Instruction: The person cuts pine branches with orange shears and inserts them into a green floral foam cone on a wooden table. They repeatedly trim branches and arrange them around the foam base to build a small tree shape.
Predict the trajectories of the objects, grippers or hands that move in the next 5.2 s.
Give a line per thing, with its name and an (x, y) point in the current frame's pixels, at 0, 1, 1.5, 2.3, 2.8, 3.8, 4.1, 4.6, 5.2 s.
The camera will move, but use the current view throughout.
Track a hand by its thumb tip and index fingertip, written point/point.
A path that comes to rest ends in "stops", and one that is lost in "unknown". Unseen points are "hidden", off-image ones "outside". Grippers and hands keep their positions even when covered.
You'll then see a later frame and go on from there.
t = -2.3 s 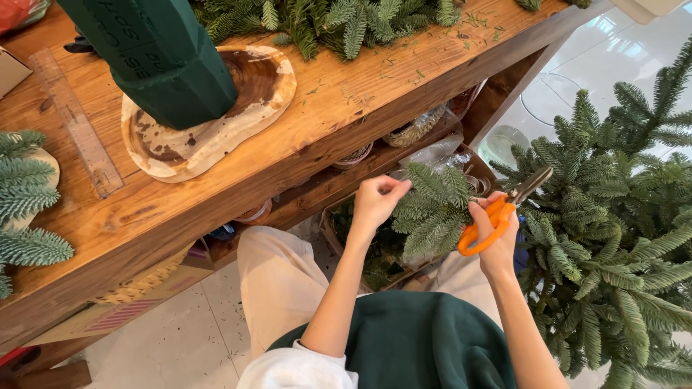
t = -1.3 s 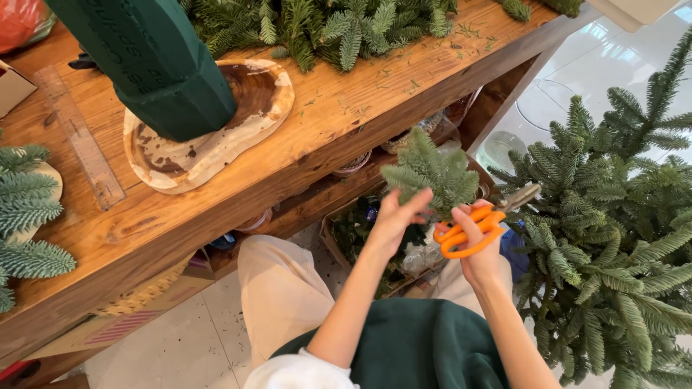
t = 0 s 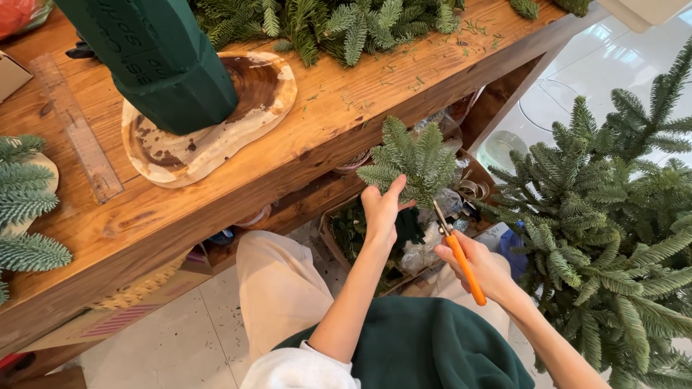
orange shears: (458, 253) (461, 257) (467, 251) (482, 147) (528, 108) (416, 45) (467, 114) (443, 115) (402, 57)
fan-shaped fir sprig: (411, 162) (420, 159) (425, 158) (374, 133) (429, 135) (373, 138) (359, 94) (299, 116) (174, 169)
left hand: (397, 179)/(371, 189) (413, 175)/(380, 182) (419, 172)/(390, 178) (386, 156)/(372, 160) (351, 142)/(346, 114) (369, 115)/(349, 105) (368, 98)/(346, 89) (284, 99)/(268, 93) (156, 150)/(158, 143)
right hand: (436, 248)/(447, 256) (449, 229)/(437, 258) (448, 229)/(444, 250) (445, 145)/(457, 135) (483, 125)/(496, 111) (400, 64)/(389, 35) (423, 115)/(445, 101) (420, 118)/(429, 99) (392, 88)/(392, 51)

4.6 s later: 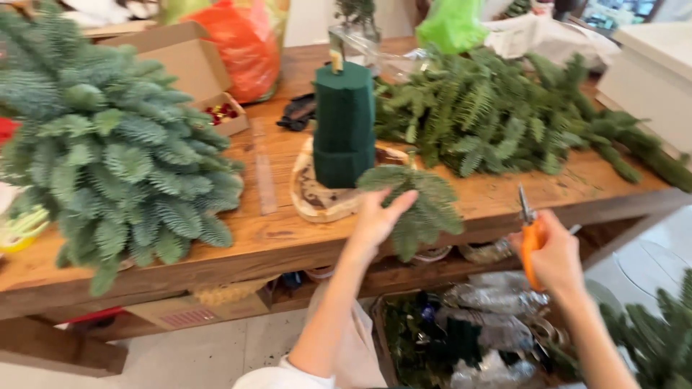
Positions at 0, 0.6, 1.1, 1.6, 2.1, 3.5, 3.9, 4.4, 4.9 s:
orange shears: (531, 240) (503, 187) (509, 198) (497, 192) (510, 195) stops
fan-shaped fir sprig: (416, 205) (321, 214) (329, 210) (283, 199) (309, 196) (305, 199) (307, 204) (338, 218) (338, 217)
wood slice base: (344, 186) (344, 186) (344, 186) (344, 186) (344, 186) (361, 183) (360, 183) (353, 179) (353, 179)
left hand: (415, 192)/(396, 184) (325, 199)/(316, 194) (332, 193)/(319, 188) (285, 178)/(271, 174) (306, 179)/(298, 180) (303, 180)/(294, 185) (300, 185)/(295, 186) (338, 199)/(329, 202) (337, 198)/(330, 200)
right hand: (510, 236)/(521, 224) (489, 207)/(495, 181) (512, 201)/(497, 175) (487, 180)/(487, 168) (403, 181)/(408, 161) (397, 177)/(398, 156) (397, 175)/(401, 153) (358, 125)/(394, 84) (328, 133)/(368, 75)

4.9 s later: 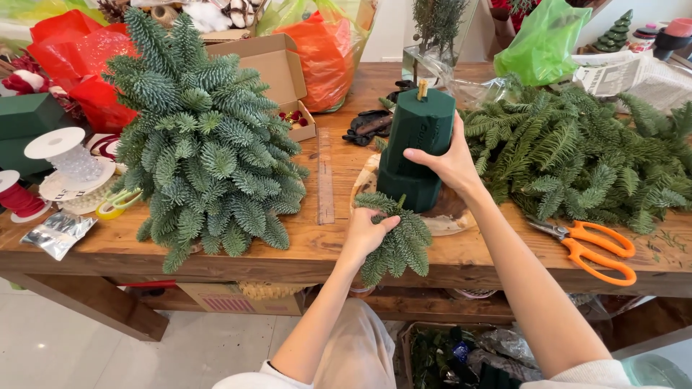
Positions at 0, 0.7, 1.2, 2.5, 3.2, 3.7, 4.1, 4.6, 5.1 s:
orange shears: (587, 246) (587, 246) (587, 246) (577, 241) (577, 240) (575, 234) (570, 252) (513, 223) (488, 198)
left hand: (395, 218)/(387, 218) (401, 208)/(392, 210) (404, 207)/(394, 210) (378, 248)/(380, 247) (394, 275)/(383, 259) (384, 271)/(382, 259) (335, 239)/(333, 231) (362, 247)/(350, 214) (369, 244)/(355, 199)
right hand: (402, 155)/(449, 103) (398, 158)/(430, 126) (397, 159)/(432, 129) (570, 250)/(579, 226) (592, 257)/(581, 223) (599, 246)/(577, 213) (574, 268)/(578, 237) (494, 226)/(509, 204) (476, 203)/(490, 184)

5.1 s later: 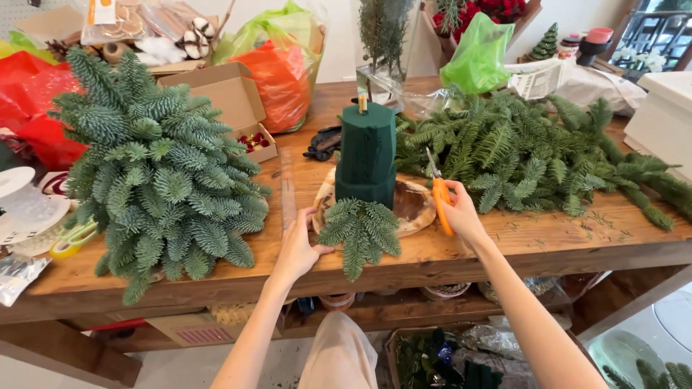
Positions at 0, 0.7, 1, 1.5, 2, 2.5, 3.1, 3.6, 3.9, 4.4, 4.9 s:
orange shears: (440, 197) (453, 214) (470, 215) (494, 230) (586, 332) (584, 334) (650, 281) (608, 229) (615, 232) (607, 260) (594, 193)
wood slice base: (376, 206) (383, 215) stops
long fir branch: hidden hidden hidden hidden hidden hidden (606, 166) (548, 210) (560, 215) (575, 221) (551, 176)
left hand: (334, 252)/(317, 210) (308, 235)/(312, 197) (303, 227)/(301, 209) (353, 249)/(357, 242) (505, 307)/(548, 332) (537, 205)/(537, 198) (556, 183)/(573, 168) (546, 262)/(541, 246) (509, 227)/(501, 210) (521, 222)/(515, 208) (511, 166)/(512, 159)
right hand: (430, 202)/(442, 184) (441, 220)/(453, 200) (458, 218)/(464, 202) (490, 228)/(491, 216) (580, 330)/(576, 309) (556, 325)/(567, 305) (618, 266)/(614, 260) (563, 223)/(593, 224) (581, 221)/(592, 223) (578, 232)/(559, 264) (587, 158)/(539, 197)

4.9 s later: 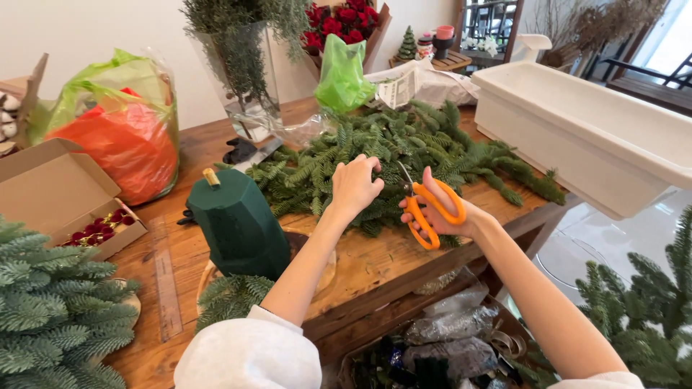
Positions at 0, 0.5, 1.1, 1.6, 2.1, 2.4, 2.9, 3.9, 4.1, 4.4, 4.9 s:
orange shears: (429, 207) (400, 189) (492, 323) (493, 353) (498, 358) (520, 362) (520, 364) (514, 341) (514, 344) (510, 341) (485, 304)
long fir branch: (398, 194) (407, 206) stops
small fir sprig: hidden (341, 199) (381, 293) (395, 326) (400, 327) (408, 312) (424, 314) (406, 301) (404, 307) (403, 311) (383, 322)
left hand: (378, 181)/(377, 174) (350, 172)/(346, 159) (379, 289)/(385, 284) (392, 322)/(396, 320) (399, 322)/(402, 320) (404, 311)/(406, 310) (418, 311)/(423, 311) (408, 293)/(411, 290) (407, 300)/(409, 294) (411, 303)/(414, 300) (391, 310)/(381, 292)
right hand: (426, 166)/(404, 207) (380, 182)/(385, 191) (466, 347)/(462, 292) (463, 380)/(467, 326) (471, 382)/(474, 346) (511, 378)/(485, 359) (505, 368)/(483, 367) (493, 348)/(503, 351) (496, 353)/(499, 351) (490, 350)/(499, 349) (464, 310)/(470, 294)

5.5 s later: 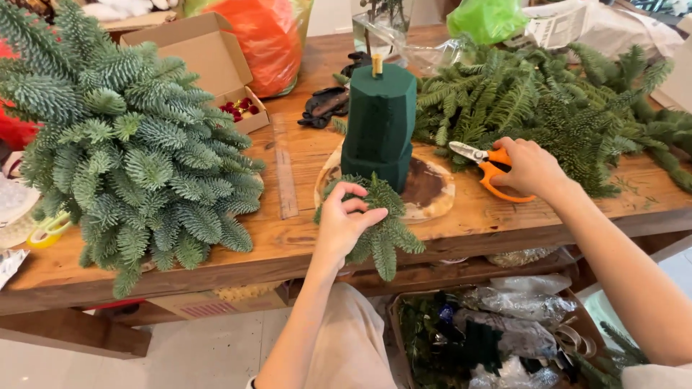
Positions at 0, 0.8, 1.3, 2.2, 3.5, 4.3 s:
small fir sprig: (383, 225) (397, 218) (394, 222) (406, 230) (401, 224) (395, 218)
left hand: (387, 212)/(363, 194) (400, 203)/(376, 190) (397, 206)/(379, 191) (397, 124)/(358, 82) (403, 126)/(363, 87) (404, 125)/(363, 87)
right hand: (494, 180)/(495, 149) (399, 164)/(400, 191) (387, 182)/(388, 187) (396, 186)/(391, 192) (390, 181)/(402, 191) (380, 179)/(389, 190)

